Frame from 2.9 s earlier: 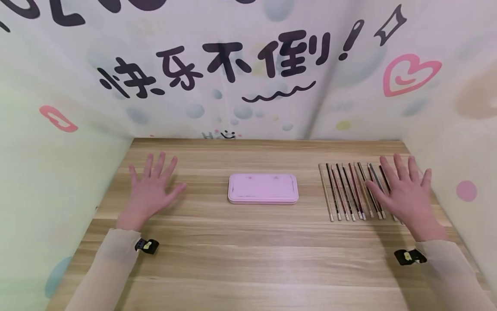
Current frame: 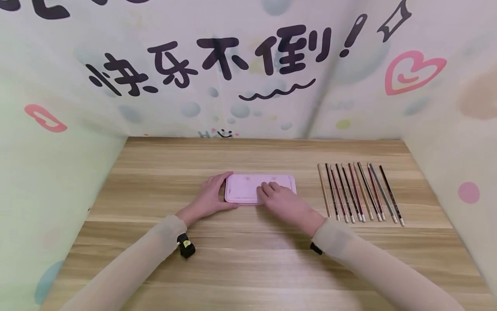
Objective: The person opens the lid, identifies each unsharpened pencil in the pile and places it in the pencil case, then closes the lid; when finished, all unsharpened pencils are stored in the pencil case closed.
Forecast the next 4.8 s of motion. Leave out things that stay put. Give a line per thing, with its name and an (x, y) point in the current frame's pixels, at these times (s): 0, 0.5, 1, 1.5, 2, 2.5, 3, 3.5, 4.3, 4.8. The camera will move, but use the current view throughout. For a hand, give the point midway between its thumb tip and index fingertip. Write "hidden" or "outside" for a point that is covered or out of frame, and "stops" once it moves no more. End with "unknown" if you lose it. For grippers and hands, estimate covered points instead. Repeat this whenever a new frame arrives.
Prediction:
pink pencil case: (260, 189) (261, 189) (261, 189) (260, 190) (260, 189) (259, 189) (259, 190) (260, 184) (259, 178) (260, 178)
right hand: (263, 193) (260, 191) (259, 190) (263, 195) (267, 190) (275, 190) (284, 180) (286, 161) (288, 153) (289, 156)

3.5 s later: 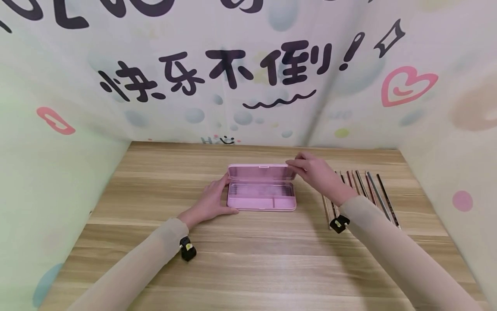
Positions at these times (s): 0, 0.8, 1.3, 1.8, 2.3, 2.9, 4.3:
right hand: (288, 166) (289, 159) (290, 162) (289, 164) (294, 161) (317, 180) (317, 197)

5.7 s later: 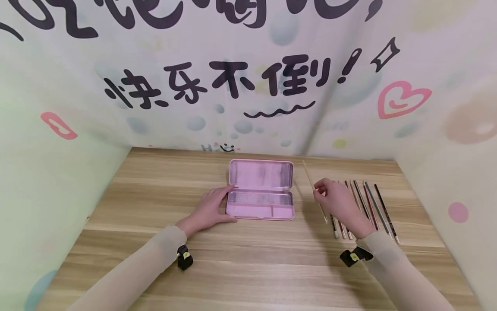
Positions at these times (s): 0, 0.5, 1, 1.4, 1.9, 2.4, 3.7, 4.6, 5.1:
tan wooden pencil: (315, 192) (296, 180) (278, 178) (267, 188) (261, 193) stops
black pencil: (333, 225) (333, 225) (333, 225) (333, 225) (333, 225) (333, 225) (333, 225) (333, 225) (329, 208)
right hand: (313, 190) (297, 183) (281, 181) (270, 189) (262, 194) (259, 193) (287, 192) (327, 205) (326, 206)

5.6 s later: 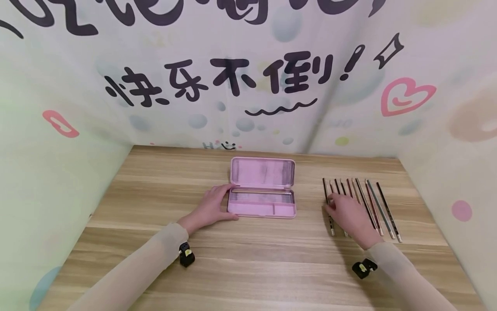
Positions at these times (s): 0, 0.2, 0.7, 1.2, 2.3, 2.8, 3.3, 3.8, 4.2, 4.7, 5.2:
black pencil: (328, 206) (326, 206) (323, 205) (320, 195) (278, 184) (262, 191) stops
right hand: (325, 205) (324, 204) (321, 204) (317, 193) (278, 186) (266, 192) (261, 196) (263, 194) (266, 194) (279, 193) (306, 193)

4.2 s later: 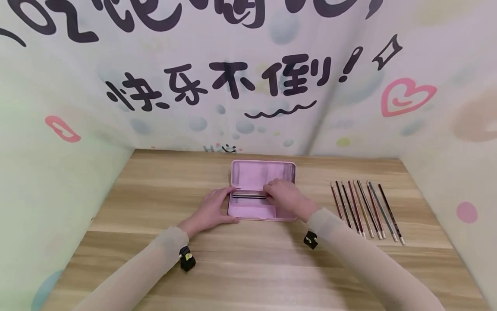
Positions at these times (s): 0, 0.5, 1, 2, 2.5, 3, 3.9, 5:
black pencil: (345, 209) (345, 209) (345, 209) (345, 209) (344, 208) (342, 208) (337, 200) (295, 187)
right hand: (267, 196) (280, 195) (306, 195) (342, 206) (342, 207) (341, 208) (335, 200) (299, 191)

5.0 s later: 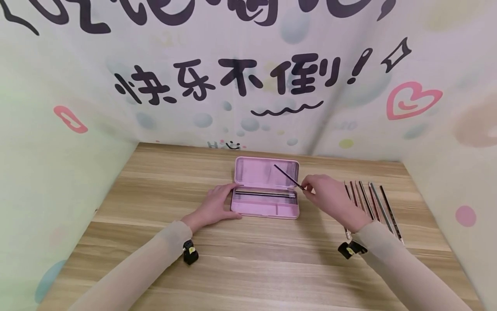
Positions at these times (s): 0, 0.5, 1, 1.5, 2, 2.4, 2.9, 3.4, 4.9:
black pencil: (300, 186) (280, 187) (264, 194) stops
right hand: (303, 190) (284, 191) (270, 196) (269, 198) (270, 196) (273, 196) (291, 197) (323, 199) (355, 208)

